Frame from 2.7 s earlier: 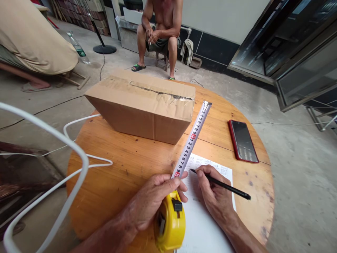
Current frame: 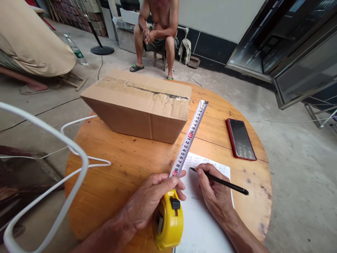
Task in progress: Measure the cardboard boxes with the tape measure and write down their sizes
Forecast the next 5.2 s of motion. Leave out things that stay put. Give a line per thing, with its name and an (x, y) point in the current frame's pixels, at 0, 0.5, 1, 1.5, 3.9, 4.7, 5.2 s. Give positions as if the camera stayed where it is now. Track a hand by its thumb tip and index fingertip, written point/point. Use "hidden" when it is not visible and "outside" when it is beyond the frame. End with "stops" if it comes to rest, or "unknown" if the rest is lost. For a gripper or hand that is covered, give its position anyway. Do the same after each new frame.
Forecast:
yellow tape measure: (169, 219) (169, 219) (169, 219) (169, 219) (163, 238) outside outside
black pen: (220, 181) (218, 182) (217, 182) (227, 182) (210, 197) stops
brown cardboard box: (140, 107) (140, 107) (140, 107) (140, 107) (140, 107) (137, 116) (114, 137)
left hand: (180, 176)/(184, 190) (180, 177)/(184, 191) (180, 176)/(185, 191) (180, 177)/(185, 190) (180, 193)/(184, 205) (72, 231)/(93, 234) outside

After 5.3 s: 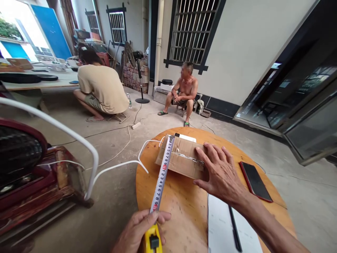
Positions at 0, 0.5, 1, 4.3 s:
yellow tape measure: (153, 240) (158, 234) (158, 237) (122, 245)
brown cardboard box: (184, 157) (183, 156) (184, 158) (190, 172)
left hand: (159, 210)/(162, 220) (165, 199)/(167, 208) (164, 202)/(168, 211) (148, 215)/(146, 231)
right hand: (196, 179)/(197, 150) (197, 177)/(196, 149) (199, 179)/(197, 149) (194, 191)/(183, 177)

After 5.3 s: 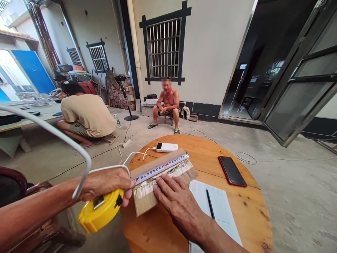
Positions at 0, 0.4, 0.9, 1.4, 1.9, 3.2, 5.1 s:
yellow tape measure: (102, 210) (103, 211) (102, 224) (98, 243) outside outside (142, 161)
brown cardboard box: (162, 180) (163, 180) (165, 183) (164, 185) (164, 185) (164, 185) (165, 150)
left hand: (141, 186)/(131, 202) (140, 186)/(132, 201) (134, 186)/(129, 201) (122, 197)/(122, 216) (126, 223)/(126, 244) (128, 228)/(128, 252) (147, 144)/(148, 148)
right hand: (165, 201)/(154, 188) (167, 201)/(154, 189) (171, 205)/(157, 192) (149, 242)/(145, 231) (185, 209)/(181, 188) (183, 210)/(177, 193) (195, 162)/(194, 159)

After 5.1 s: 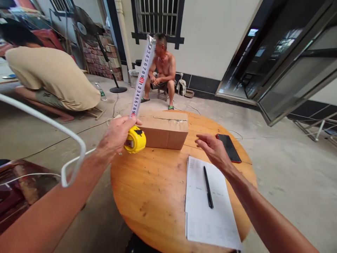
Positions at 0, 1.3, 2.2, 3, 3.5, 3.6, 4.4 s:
yellow tape measure: (135, 140) (190, 194) (189, 192) stops
black pen: (208, 186) (227, 165) (218, 168) (214, 168) (213, 168) (213, 169) (216, 168)
left hand: (140, 119)/(141, 124) (193, 169)/(194, 178) stops
right hand: (198, 142)/(196, 138) (222, 167)/(216, 169) (206, 169)/(204, 171) stops

